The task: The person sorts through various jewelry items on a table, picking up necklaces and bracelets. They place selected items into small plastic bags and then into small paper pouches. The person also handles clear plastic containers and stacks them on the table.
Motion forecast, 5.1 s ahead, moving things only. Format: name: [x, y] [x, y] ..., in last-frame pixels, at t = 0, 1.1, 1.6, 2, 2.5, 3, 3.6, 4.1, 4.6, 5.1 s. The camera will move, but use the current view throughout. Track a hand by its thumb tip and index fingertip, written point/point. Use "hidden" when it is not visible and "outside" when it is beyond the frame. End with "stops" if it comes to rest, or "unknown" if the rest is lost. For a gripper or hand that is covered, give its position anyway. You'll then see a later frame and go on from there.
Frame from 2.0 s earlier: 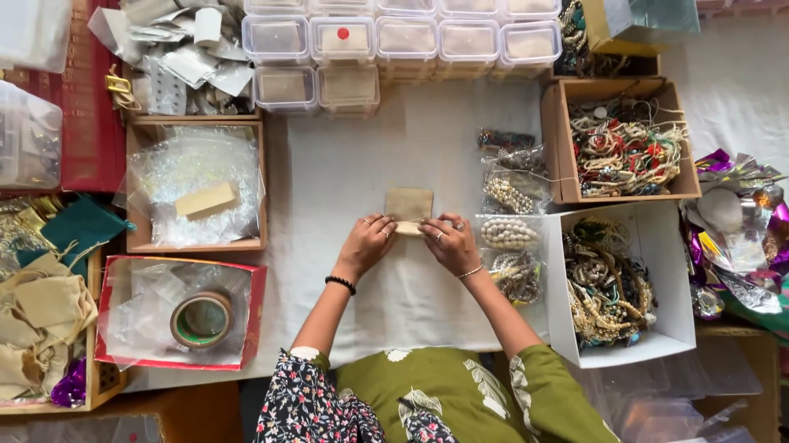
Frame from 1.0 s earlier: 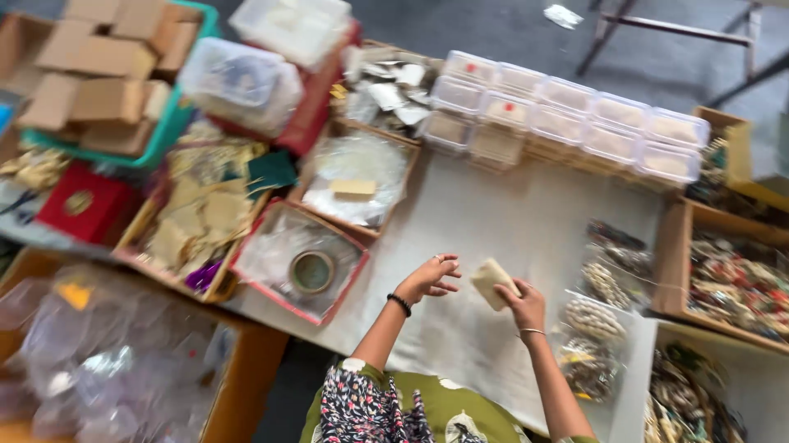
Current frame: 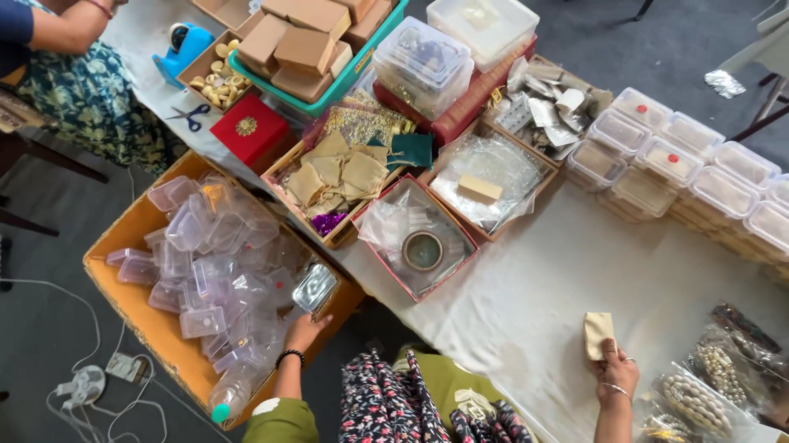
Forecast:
beige cloth pouch: [599, 335] [607, 347] [588, 358] [581, 353] [606, 335] [589, 326] [588, 325] [589, 319] [588, 314] [582, 321]
small clear plastic lidded container: hidden hidden [247, 248] [293, 177] [577, 317] [585, 339] [585, 339] [588, 320] [587, 315] [582, 321]
left hand: [332, 318]/[320, 315] [282, 287]/[273, 270] [250, 257]/[247, 265] [307, 208]/[292, 199] [535, 323]/[538, 324] [565, 333]/[563, 327] [537, 326]/[552, 318] [547, 315]/[549, 289] [545, 306]/[552, 290] [540, 306]/[547, 300]
right hand: [610, 339]/[605, 338] [625, 360]/[622, 366] [607, 374]/[611, 382] [595, 370]/[594, 374] [601, 348]/[602, 341] [571, 320]/[584, 320] [582, 329]/[582, 319] [585, 337]/[617, 316] [583, 332]/[583, 305] [584, 334]/[582, 314]

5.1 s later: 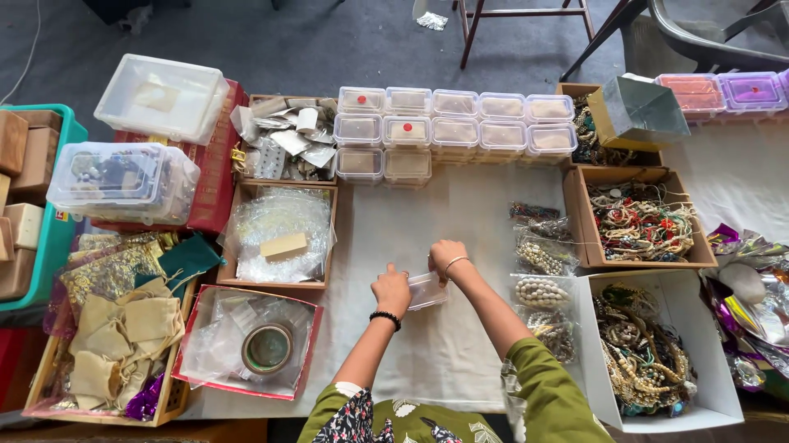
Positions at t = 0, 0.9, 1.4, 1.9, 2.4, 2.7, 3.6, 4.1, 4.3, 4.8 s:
beige cloth pouch: [425, 290] [449, 247] [470, 197] [462, 170] stops
small clear plastic lidded container: [425, 290] [449, 247] [470, 197] [462, 170] stops
tangle of gold and dark bead necklaces: [641, 352] [641, 352] [641, 352] [641, 352] [641, 352] [638, 356] [640, 337] [644, 334] [642, 327] [649, 322]
left hand: [403, 288]/[404, 278] [382, 331]/[400, 288] [382, 331]/[398, 286] [382, 329]/[397, 288] [376, 330]/[396, 287] [381, 348]/[392, 292] [387, 342]/[385, 299] [384, 344]/[381, 302] [389, 343]/[385, 302] [390, 340]/[386, 300]
right hand: [445, 285]/[434, 270] [462, 254]/[465, 248] [468, 201]/[490, 201] [455, 214]/[478, 199] [586, 268]/[583, 259] [616, 310]/[635, 310] [659, 283]/[658, 281] [601, 338]/[649, 317] [636, 319]/[662, 307] [697, 309]/[697, 307]

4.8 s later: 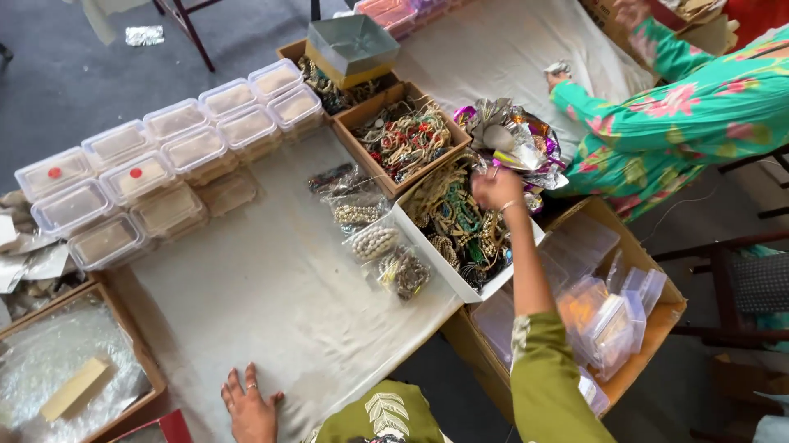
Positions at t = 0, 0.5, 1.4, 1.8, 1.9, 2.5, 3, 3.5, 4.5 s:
tangle of gold and dark bead necklaces: [459, 221] [454, 225] [458, 219] [458, 220] [455, 216] [454, 225] [461, 227] [468, 228] [471, 232]
right hand: [480, 191]/[480, 188] [486, 221]/[486, 223] [486, 270]/[473, 271] [460, 215]/[473, 193] [455, 231]/[458, 220] [459, 194]/[466, 177] [470, 269]/[464, 267] [419, 213]/[422, 196] [395, 169]/[398, 136]

